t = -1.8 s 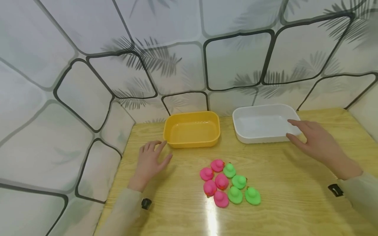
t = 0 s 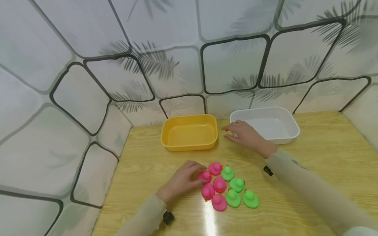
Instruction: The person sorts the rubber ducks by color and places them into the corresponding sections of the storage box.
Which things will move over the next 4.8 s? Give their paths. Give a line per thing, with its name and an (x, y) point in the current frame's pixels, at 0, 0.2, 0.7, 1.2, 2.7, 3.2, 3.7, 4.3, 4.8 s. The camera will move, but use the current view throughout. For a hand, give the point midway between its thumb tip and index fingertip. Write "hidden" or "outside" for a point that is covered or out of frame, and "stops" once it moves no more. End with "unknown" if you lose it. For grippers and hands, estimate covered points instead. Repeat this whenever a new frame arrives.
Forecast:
pink rubber duck: (205, 176) (205, 177) (205, 177) (202, 173) (185, 140) (180, 133) (177, 132) (190, 143) (190, 143)
left hand: (207, 176) (207, 176) (208, 175) (204, 171) (187, 138) (183, 130) (181, 128) (180, 127) (181, 135)
right hand: (224, 134) (221, 134) (216, 135) stops

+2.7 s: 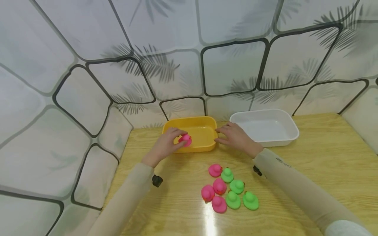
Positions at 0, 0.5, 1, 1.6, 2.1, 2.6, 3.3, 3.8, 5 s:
pink rubber duck: (185, 140) (181, 133) (179, 132) (196, 144) stops
left hand: (187, 139) (183, 132) (181, 130) (180, 129) (181, 136) (190, 153) (206, 179) (211, 192) (206, 191)

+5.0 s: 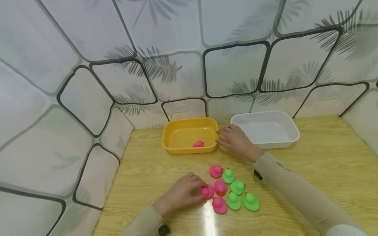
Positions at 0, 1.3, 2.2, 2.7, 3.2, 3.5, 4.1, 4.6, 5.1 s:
pink rubber duck: (207, 191) (193, 161) (181, 138) (178, 133) (178, 129) (170, 142) stops
left hand: (207, 192) (192, 160) (181, 137) (178, 132) (178, 129) (177, 129) (183, 136) (192, 148) (201, 162)

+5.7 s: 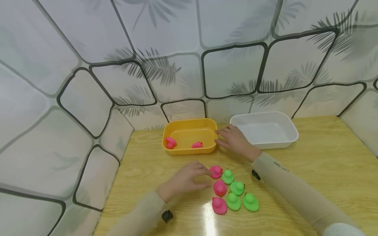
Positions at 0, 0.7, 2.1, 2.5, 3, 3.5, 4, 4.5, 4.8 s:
pink rubber duck: (219, 206) (220, 206) (211, 198) (205, 184) (201, 174) (196, 159) (189, 145) (180, 131) (176, 128)
left hand: (211, 180) (219, 200) (209, 195) (204, 182) (199, 171) (194, 157) (186, 144) (178, 130) (175, 126)

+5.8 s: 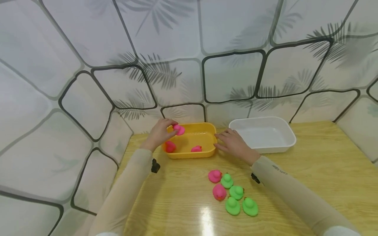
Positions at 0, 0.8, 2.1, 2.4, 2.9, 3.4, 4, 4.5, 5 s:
pink rubber duck: (179, 130) (185, 142) stops
left hand: (178, 128) (181, 135) (197, 165) (204, 171) (212, 181) (218, 188) (220, 193) stops

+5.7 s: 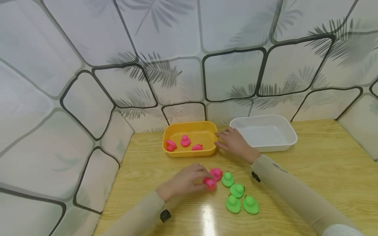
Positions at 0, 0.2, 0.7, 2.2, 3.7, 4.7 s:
pink rubber duck: (210, 184) (208, 179) (202, 167) (192, 140) (193, 130) (203, 142)
left hand: (211, 183) (208, 178) (203, 167) (193, 139) (195, 129) (198, 140)

